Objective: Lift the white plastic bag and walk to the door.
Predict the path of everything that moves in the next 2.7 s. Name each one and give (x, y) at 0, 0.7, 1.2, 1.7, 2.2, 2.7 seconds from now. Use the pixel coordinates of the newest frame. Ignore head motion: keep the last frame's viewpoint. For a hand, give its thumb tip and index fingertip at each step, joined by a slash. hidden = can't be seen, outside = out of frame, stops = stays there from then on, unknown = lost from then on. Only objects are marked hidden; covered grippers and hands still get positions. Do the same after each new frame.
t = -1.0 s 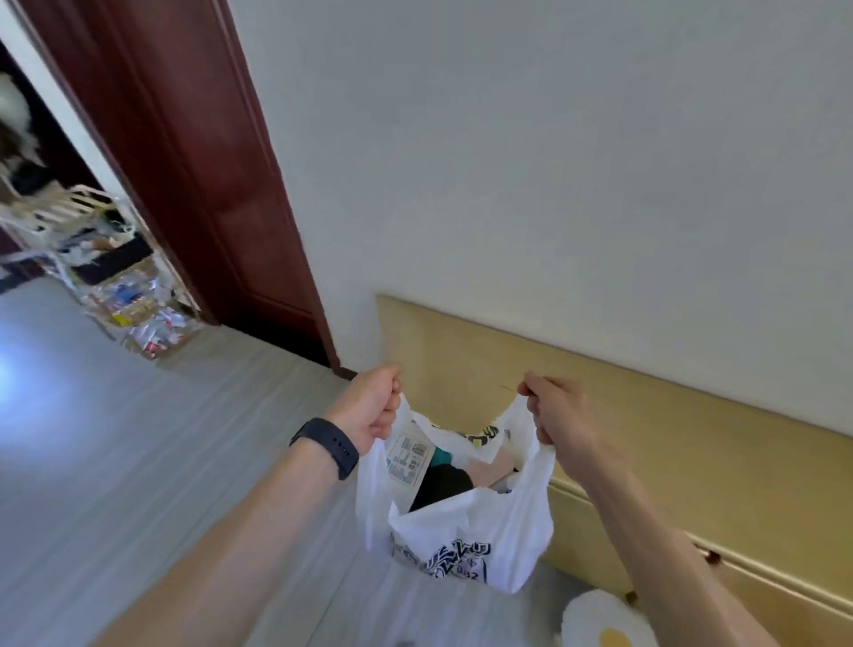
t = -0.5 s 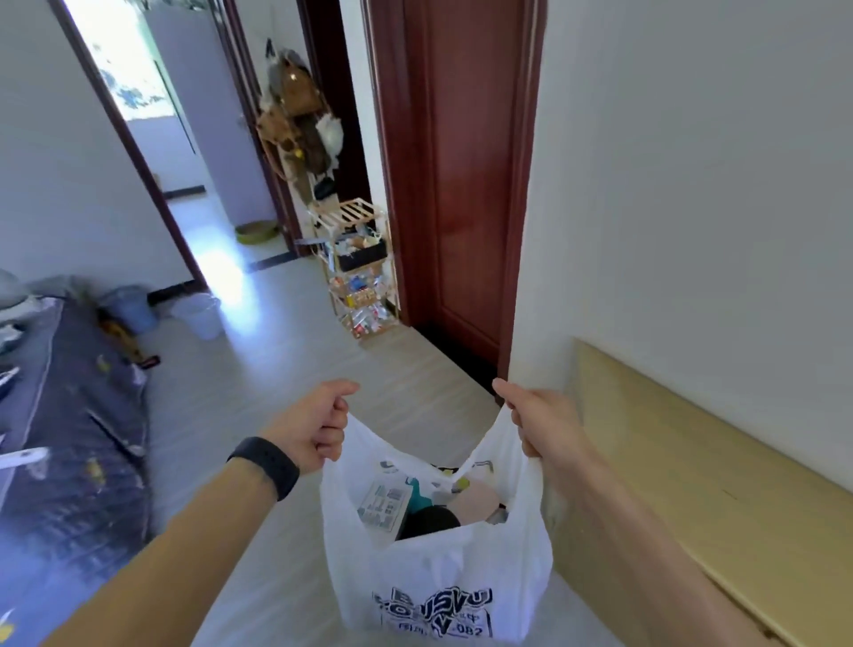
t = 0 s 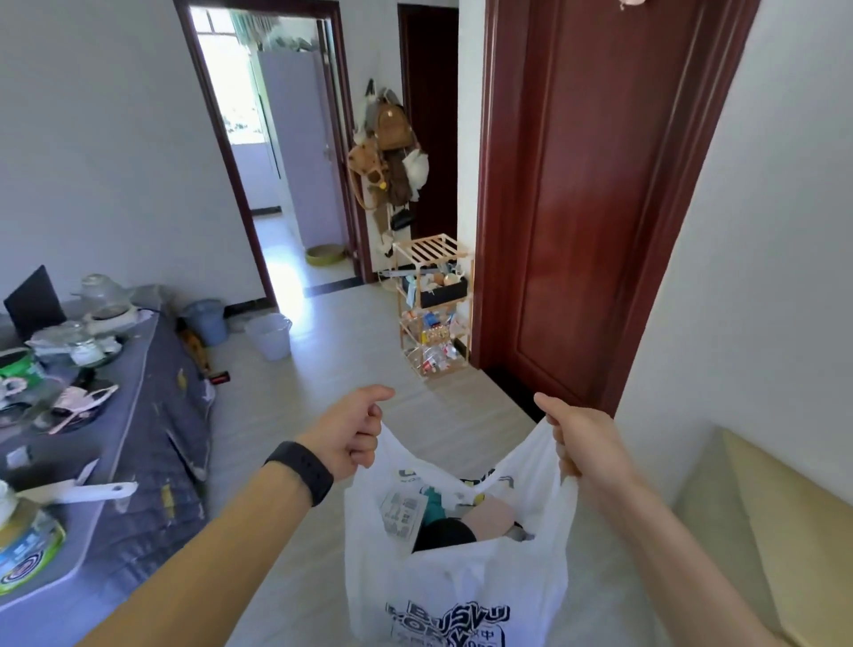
white plastic bag with items inside: (457, 560) (378, 334) (358, 273) (373, 220) (396, 183) (411, 191)
left hand: (395, 394)/(372, 411) (331, 278)/(332, 280) (342, 230)/(340, 238) (367, 174)/(368, 181) (403, 135)/(405, 145) (425, 162)/(424, 166)
right hand: (534, 395)/(562, 417) (422, 263)/(416, 269) (398, 227)/(391, 231) (403, 173)/(397, 179) (422, 142)/(419, 147) (443, 170)/(441, 172)

